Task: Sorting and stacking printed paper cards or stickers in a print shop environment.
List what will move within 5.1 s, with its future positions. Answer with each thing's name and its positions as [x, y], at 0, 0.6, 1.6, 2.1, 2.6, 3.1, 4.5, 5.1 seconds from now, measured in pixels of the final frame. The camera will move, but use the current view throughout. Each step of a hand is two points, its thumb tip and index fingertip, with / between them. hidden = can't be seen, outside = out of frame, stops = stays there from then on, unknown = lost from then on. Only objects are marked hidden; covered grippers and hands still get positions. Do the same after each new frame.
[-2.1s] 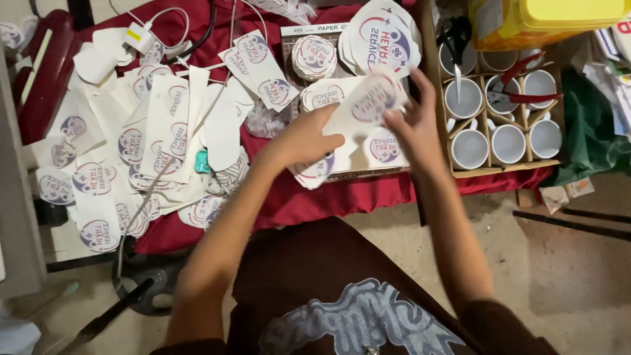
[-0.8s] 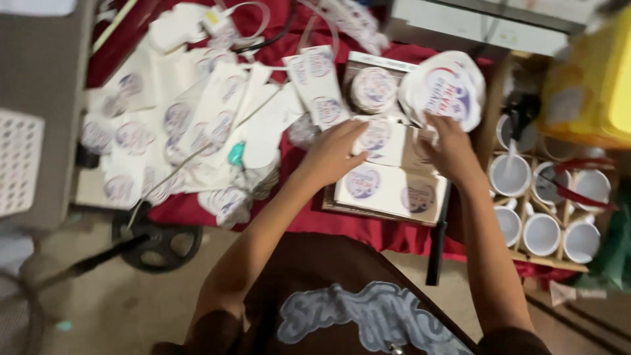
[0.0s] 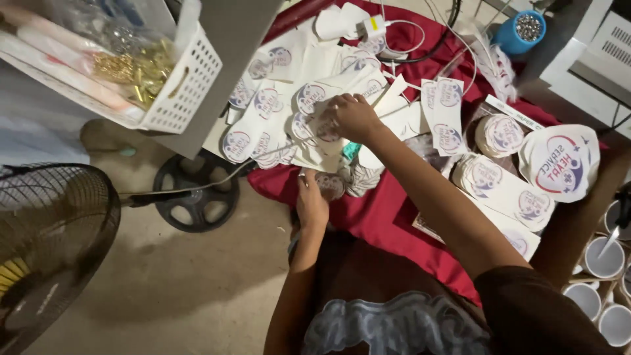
stack of rectangular logo sheets: [340, 116] [339, 105] [342, 108] [340, 109] [497, 138] [562, 261] [512, 251] [507, 245]
long grey power cord: [258, 158] [259, 143] [248, 94] [285, 96] stops
left hand: [320, 193]/[311, 167] [298, 132]/[287, 116] [252, 88]/[250, 82] [304, 113]/[305, 109] [442, 152]/[439, 134] [517, 256]/[530, 229] [471, 260]/[527, 230] [459, 204]/[453, 154]
right hand: [323, 135]/[324, 117] [339, 118]/[331, 100] [337, 131]/[318, 95] [356, 112]/[349, 107] [481, 148]/[496, 136] [535, 241]/outside [509, 281]/[555, 242] [491, 273]/[531, 212]

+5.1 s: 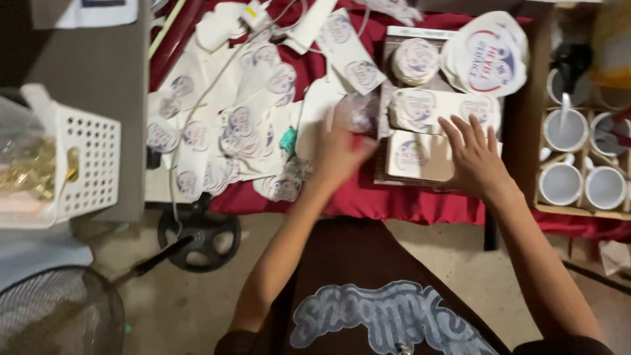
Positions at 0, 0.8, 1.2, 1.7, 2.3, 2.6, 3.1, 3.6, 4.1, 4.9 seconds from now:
stack of rectangular logo sheets: [441, 158] [450, 148] stops
thick bundle of rounded logo strips: [252, 104] [263, 107] [262, 112] [294, 126] [297, 117] [306, 113] [328, 108] [344, 120] [345, 126] [358, 116]
left hand: [374, 142]/[346, 100] [273, 135]/[233, 114] [270, 142]/[229, 117] [301, 157]/[267, 117] [306, 150]/[272, 115] [315, 143]/[279, 108] [333, 144]/[297, 110] [354, 161]/[320, 113] [332, 125]/[360, 126] [366, 132]/[371, 120]
right hand: [438, 190]/[444, 119] [340, 171]/[335, 111] [321, 147]/[322, 102] [312, 87]/[291, 78] [305, 67]/[310, 88] [318, 65]/[312, 73] [369, 68]/[366, 63] [361, 88]/[369, 72] [353, 88]/[361, 58] [346, 78]/[386, 14]

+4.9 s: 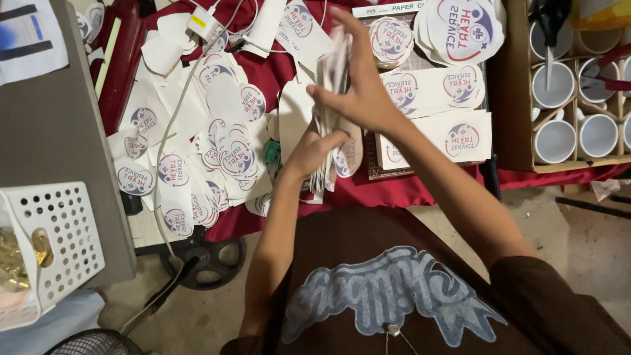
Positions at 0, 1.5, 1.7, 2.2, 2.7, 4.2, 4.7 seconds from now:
thick bundle of rounded logo strips: [330, 110] [364, 116] [363, 114] [369, 155] [368, 168] [352, 176] [331, 192]
left hand: [343, 135]/[345, 119] [319, 146]/[301, 122] [306, 137]/[341, 140] [330, 129]/[354, 128] [329, 130]/[353, 130] [328, 140]/[357, 141] [315, 159]/[342, 145]
right hand: [310, 92]/[337, 16] [355, 122]/[352, 97] [334, 143]/[354, 77] [338, 198]/[423, 112] [339, 209]/[375, 108] [330, 224]/[348, 181] [336, 217]/[315, 146]

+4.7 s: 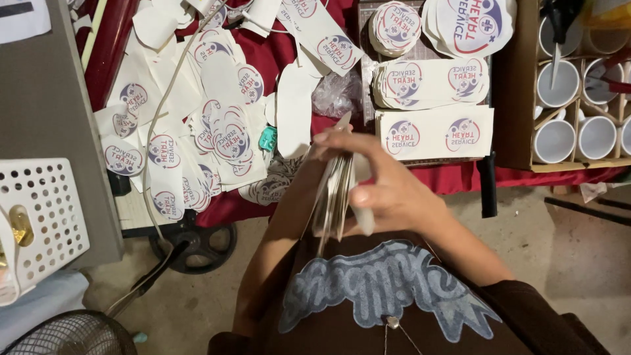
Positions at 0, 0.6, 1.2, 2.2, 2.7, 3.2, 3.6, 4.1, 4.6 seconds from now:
thick bundle of rounded logo strips: [338, 187] [311, 208] [395, 134] [367, 153] [353, 159] [340, 179] [340, 185] [345, 138] [411, 157]
left hand: [322, 152]/[350, 139] [313, 165]/[332, 136] [338, 161]/[349, 129] [386, 195]/[378, 173] [336, 187]/[378, 157] [310, 164]/[367, 160] [321, 197]/[379, 171] [350, 168]/[368, 155] [386, 163]/[380, 137]
right hand: [345, 215]/[328, 138] [303, 250]/[301, 253] [405, 139]/[393, 108] [352, 152]/[355, 134] [347, 112]/[359, 54] [341, 117]/[321, 87] [344, 130]/[323, 85] [417, 184]/[375, 151] [456, 190]/[456, 164]

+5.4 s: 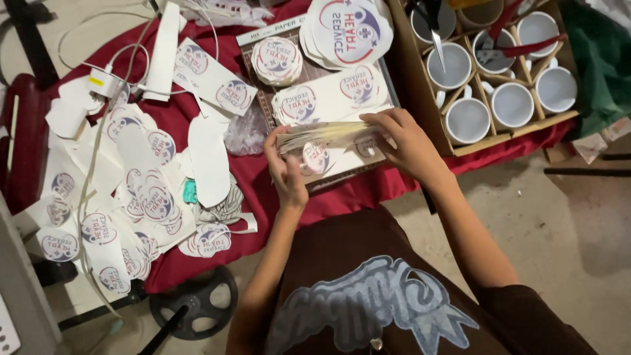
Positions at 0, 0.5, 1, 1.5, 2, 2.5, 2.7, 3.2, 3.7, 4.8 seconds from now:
thick bundle of rounded logo strips: [329, 136] [338, 134] [343, 142] [343, 136] [344, 139] [345, 140] [342, 131] [330, 97] [333, 95] [340, 85]
left hand: [301, 159]/[282, 128] [303, 153]/[283, 122] [325, 163]/[291, 137] [327, 163]/[296, 130] [316, 159]/[302, 141] [308, 162]/[301, 144] [309, 153]/[297, 135] [299, 115]/[277, 80] [342, 116]/[321, 68] [315, 106]/[304, 83]
right hand: [377, 140]/[363, 117] [378, 136]/[373, 110] [386, 142]/[385, 113] [372, 133]/[383, 107] [384, 138]/[384, 116] [388, 137]/[385, 118] [391, 128]/[384, 103] [379, 93]/[369, 59] [340, 117]/[333, 67] [417, 21]/[421, 17]

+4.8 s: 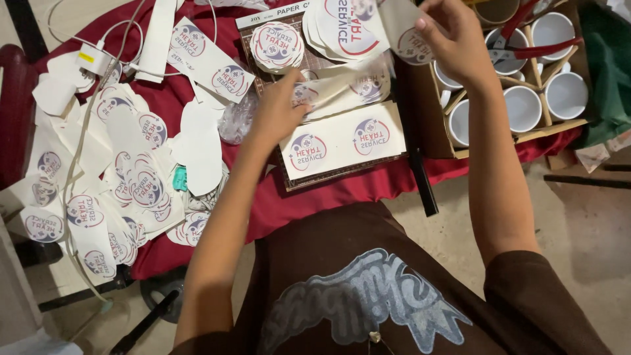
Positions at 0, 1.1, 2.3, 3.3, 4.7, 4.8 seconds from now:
large rounded logo cutout: [407, 32] [352, 29] stops
left hand: [310, 109]/[300, 85] [318, 106]/[298, 74] [319, 131]/[307, 65] [269, 87]/[259, 76] [310, 98]/[295, 66] [295, 108]/[267, 80]
right hand: [418, 26]/[422, 22] [361, 39]/[347, 42] [348, 124]/[326, 67] [386, 53]/[382, 45] [366, 79]/[368, 46] [389, 86]/[392, 51]

